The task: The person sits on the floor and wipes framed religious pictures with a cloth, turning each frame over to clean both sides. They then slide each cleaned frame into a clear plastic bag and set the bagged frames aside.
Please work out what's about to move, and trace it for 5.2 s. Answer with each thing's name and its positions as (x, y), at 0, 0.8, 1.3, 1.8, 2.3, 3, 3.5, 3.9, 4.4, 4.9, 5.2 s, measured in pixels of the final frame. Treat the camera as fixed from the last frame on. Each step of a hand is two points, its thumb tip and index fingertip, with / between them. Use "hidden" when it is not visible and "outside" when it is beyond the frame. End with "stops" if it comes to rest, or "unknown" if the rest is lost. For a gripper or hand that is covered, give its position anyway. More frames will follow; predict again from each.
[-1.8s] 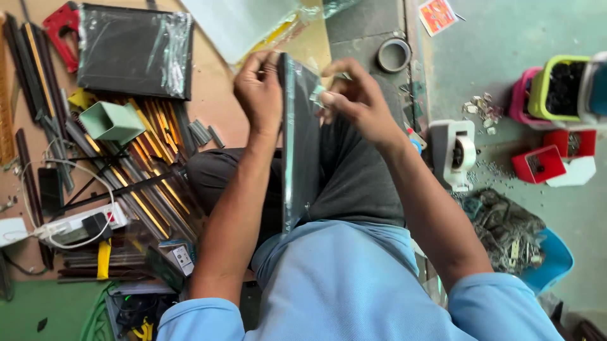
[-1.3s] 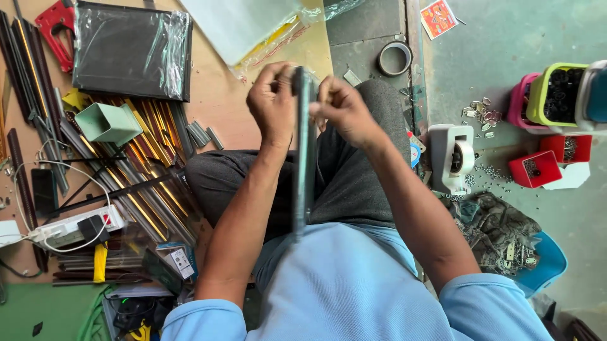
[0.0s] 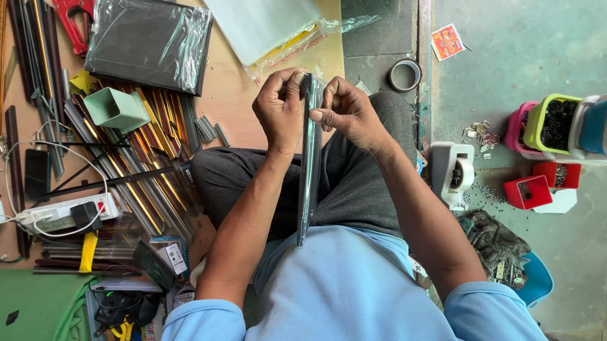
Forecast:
framed religious picture in clear plastic: (309, 158) (306, 158) (289, 140) (285, 141) (284, 145) (277, 148) (279, 146) (276, 151) (282, 138) stops
white tape dispenser: (453, 174) (453, 174) (453, 174) (479, 154) (470, 104) (468, 109) stops
piece of clear tape: hidden hidden hidden hidden hidden hidden (467, 147) (415, 161) (280, 197) (283, 197) hidden
left hand: (299, 73)/(301, 72) (290, 74)/(293, 74) (256, 63)/(262, 68) (251, 64)/(257, 68) (252, 67)/(255, 73) (245, 69)/(248, 78) (242, 72)/(247, 78) (235, 80)/(233, 78) (252, 66)/(253, 66) (253, 66)/(257, 67) (257, 66)/(258, 68)
right hand: (315, 114)/(329, 106) (305, 115)/(315, 119) (465, 190)/(503, 183) (465, 180)/(491, 172) (457, 135)/(485, 128) (470, 156)/(469, 162) (462, 154)/(461, 163) (474, 158)/(472, 162) (290, 199)/(290, 193) (288, 198)/(294, 204) (282, 199)/(298, 197)

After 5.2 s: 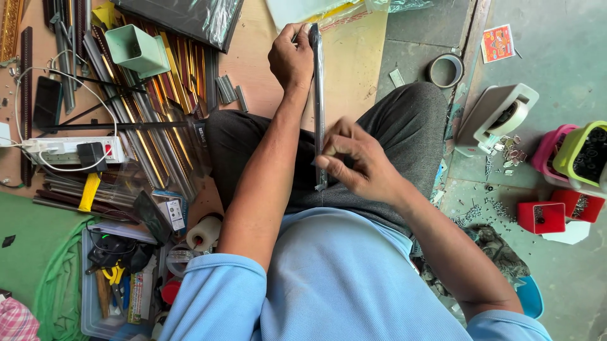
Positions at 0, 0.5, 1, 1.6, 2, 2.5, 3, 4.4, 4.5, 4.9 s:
framed religious picture in clear plastic: (319, 106) (317, 104) (319, 107) (321, 105) (323, 113) (324, 124) (328, 122) (329, 135) (332, 139) (310, 135)
left hand: (305, 26)/(305, 29) (304, 25)/(305, 28) (308, 24)/(307, 25) (308, 21)/(307, 26) (315, 24)/(312, 26) (316, 27)/(314, 31) (310, 32)/(310, 33) (330, 106)/(330, 52) (338, 111)/(351, 62) (343, 143)/(340, 79)
right hand: (319, 160)/(333, 163) (312, 172)/(321, 174) (320, 157)/(328, 172) (328, 158)/(333, 175) (316, 169)/(323, 185) (319, 179)/(332, 194) (338, 173)/(356, 181) (349, 135)/(367, 101) (342, 129)/(364, 103) (330, 128)/(340, 108)

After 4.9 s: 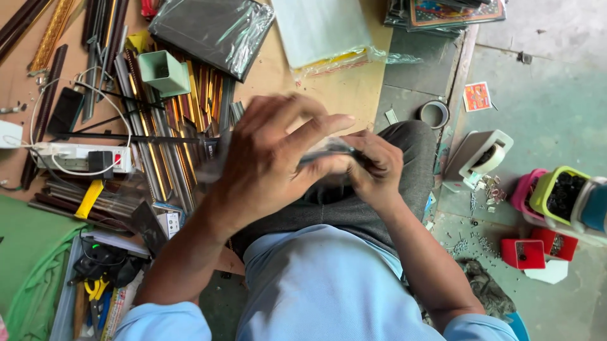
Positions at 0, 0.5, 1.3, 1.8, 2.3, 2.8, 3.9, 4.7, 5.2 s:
framed religious picture in clear plastic: (318, 159) (309, 171) (287, 179) (284, 181) (291, 186) (298, 183) (332, 175) (384, 175) (353, 180)
left hand: (347, 167)/(351, 116) (305, 160)/(298, 156) (279, 145)/(273, 122) (286, 165)/(284, 138) (307, 153)/(295, 156) (354, 164)/(338, 178) (337, 183)/(349, 158) (370, 221)/(390, 217) (342, 224)/(372, 237)
right hand: (333, 155)/(342, 138) (320, 186)/(330, 121) (301, 184)/(302, 159) (312, 164)/(314, 154) (317, 172)/(320, 161) (352, 182)/(362, 167) (349, 189)/(349, 174) (487, 196)/(490, 191) (501, 172)/(500, 171)

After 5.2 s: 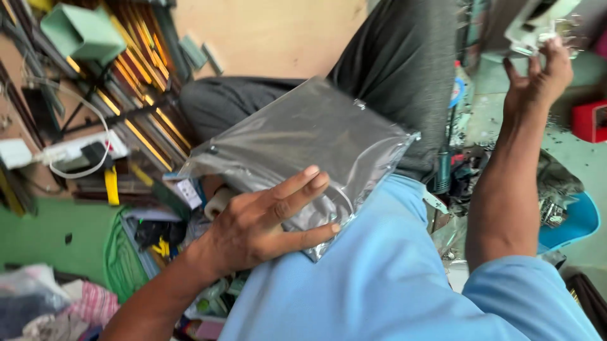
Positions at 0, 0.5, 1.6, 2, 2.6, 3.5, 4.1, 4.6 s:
framed religious picture in clear plastic: (303, 156) (293, 154) (286, 153) (304, 132) (266, 136) (262, 143) (286, 133) (316, 146)
left hand: (301, 214)/(336, 224) (299, 213)/(327, 224) (310, 222)/(327, 226) (235, 175)/(238, 166) (216, 148)/(191, 124) (247, 143)/(238, 140) (280, 143)/(272, 128) (301, 160)/(300, 151)
right hand: (542, 45)/(541, 43) (520, 67)/(518, 74) (321, 216)/(332, 193) (430, 60)/(427, 51) (352, 119)/(353, 113) (269, 150)/(262, 143) (312, 125)/(327, 88) (531, 64)/(528, 60)

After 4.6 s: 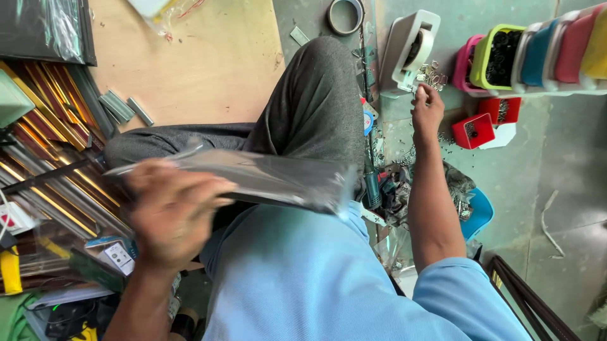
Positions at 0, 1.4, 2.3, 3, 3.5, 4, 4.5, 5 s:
framed religious picture in clear plastic: (242, 180) (244, 201) (237, 201) (255, 182) (248, 172) (239, 161) (209, 228) (231, 225)
left hand: (229, 196)/(225, 188) (223, 214)/(234, 211) (222, 213)/(225, 210) (225, 190)/(228, 187) (232, 165)/(238, 152) (101, 147)/(100, 123) (123, 194)/(140, 206) (138, 200)/(150, 197)
right hand: (419, 88)/(417, 84) (248, 159)/(251, 166) (213, 200)/(241, 194) (247, 162)/(271, 161) (276, 167)/(278, 148) (320, 164)/(315, 152) (253, 219)/(261, 186) (147, 263)/(133, 251)

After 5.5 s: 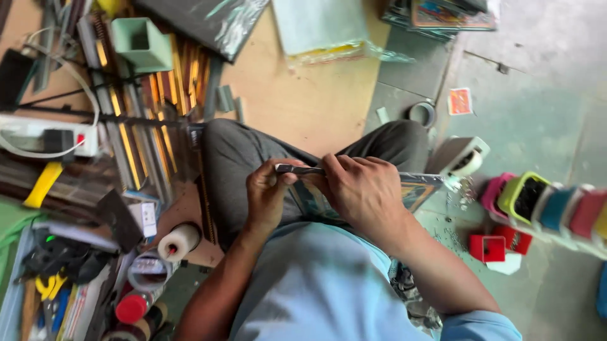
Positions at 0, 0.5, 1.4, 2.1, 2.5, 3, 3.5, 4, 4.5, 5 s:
framed religious picture in clear plastic: (360, 191) (356, 183) (311, 168) (317, 168) (325, 171) (325, 175) (310, 169) (335, 130) outside outside
left hand: (297, 176)/(301, 168) (294, 118)/(315, 120) (275, 68)/(301, 92) (262, 72)/(287, 89) (281, 75)/(305, 93) (285, 83)/(304, 98) (224, 105)/(246, 113) (237, 125)/(235, 121) (271, 141)/(261, 135) (234, 53)/(201, 59)
right hand: (309, 178)/(336, 178) (422, 275)/(437, 222) (460, 192)/(454, 191) (460, 205)/(461, 212) (357, 112)/(352, 127) (308, 124)/(323, 139) (381, 161)/(369, 152) (368, 152)/(361, 148) outside (411, 124)/(416, 120)

